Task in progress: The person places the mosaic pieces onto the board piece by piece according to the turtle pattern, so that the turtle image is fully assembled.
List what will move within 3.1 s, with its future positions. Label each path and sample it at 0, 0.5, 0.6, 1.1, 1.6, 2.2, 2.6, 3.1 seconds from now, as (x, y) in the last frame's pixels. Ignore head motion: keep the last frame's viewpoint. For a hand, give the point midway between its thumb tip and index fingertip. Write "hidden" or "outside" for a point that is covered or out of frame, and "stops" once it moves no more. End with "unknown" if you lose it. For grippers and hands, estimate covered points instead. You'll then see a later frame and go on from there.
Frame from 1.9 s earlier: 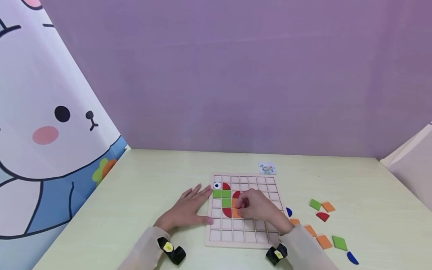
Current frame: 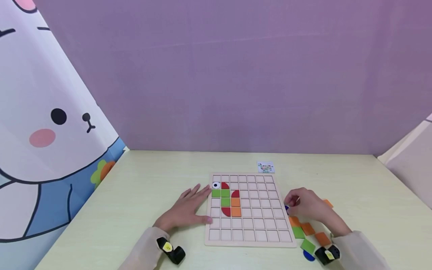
blue semicircle tile: (287, 209) (288, 210) (288, 209) (290, 211) (289, 213) (290, 210) (289, 207) (276, 205)
right hand: (285, 209) (286, 211) (285, 211) (291, 210) (289, 214) (288, 213) (287, 211) (274, 208)

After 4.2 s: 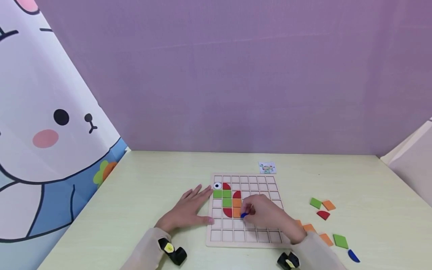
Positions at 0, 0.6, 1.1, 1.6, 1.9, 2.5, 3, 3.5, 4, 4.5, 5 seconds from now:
blue semicircle tile: (244, 215) (238, 222) stops
green square tile: (315, 203) (315, 203) (315, 203) (315, 203) (315, 203) (315, 203) (315, 203) (315, 202) (316, 201) (313, 202) (303, 198)
right hand: (241, 218) (234, 225) (234, 224) (234, 223) (238, 220) (263, 213) (283, 212) (306, 204) (315, 203) (313, 206) (302, 200)

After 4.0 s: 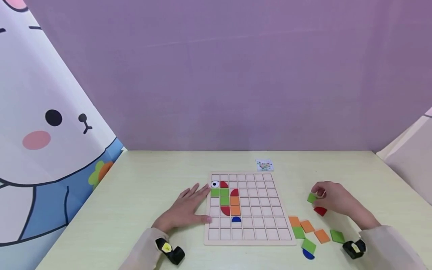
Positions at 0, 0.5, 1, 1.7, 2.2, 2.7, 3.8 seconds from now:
green square tile: (313, 198) (310, 199) (300, 195) (273, 192) (255, 191) (245, 191) (245, 190)
right hand: (312, 200) (310, 202) (299, 197) (271, 191) (254, 189) (243, 188) (246, 187)

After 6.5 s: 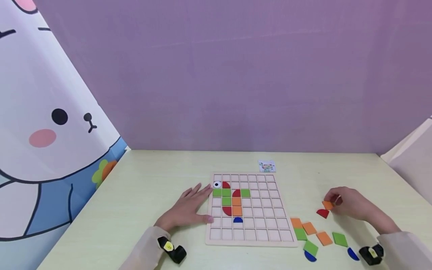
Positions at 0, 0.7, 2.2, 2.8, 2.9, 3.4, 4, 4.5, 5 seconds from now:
orange square tile: (328, 205) (327, 204) (280, 193) (258, 195) (255, 195) (247, 199) (247, 201) stops
right hand: (328, 207) (326, 205) (278, 196) (256, 195) (254, 196) (247, 198) (246, 200) (246, 202) (253, 200)

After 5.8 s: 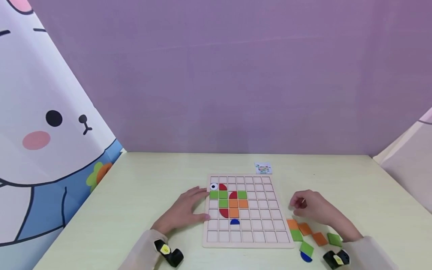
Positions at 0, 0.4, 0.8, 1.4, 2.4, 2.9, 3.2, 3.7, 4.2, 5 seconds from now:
green square tile: (335, 240) (335, 240) (335, 240) (334, 236) (305, 217) (280, 211) (265, 209) (249, 208) (244, 211) (244, 213)
right hand: (292, 212) (302, 222) (317, 232) (330, 239) (306, 219) (279, 211) (264, 208) (247, 207) (241, 209) (242, 211)

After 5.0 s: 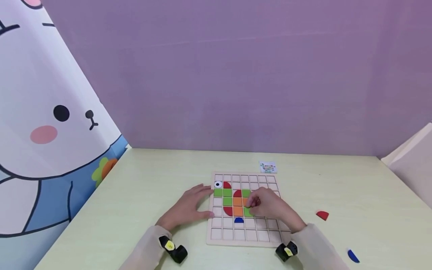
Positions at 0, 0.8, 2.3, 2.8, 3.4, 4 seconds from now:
orange square tile: (310, 229) (310, 229) (310, 229) (308, 226) (306, 219) (286, 206)
right hand: (247, 210) (251, 212) (306, 231) (306, 228) (304, 220) (284, 206)

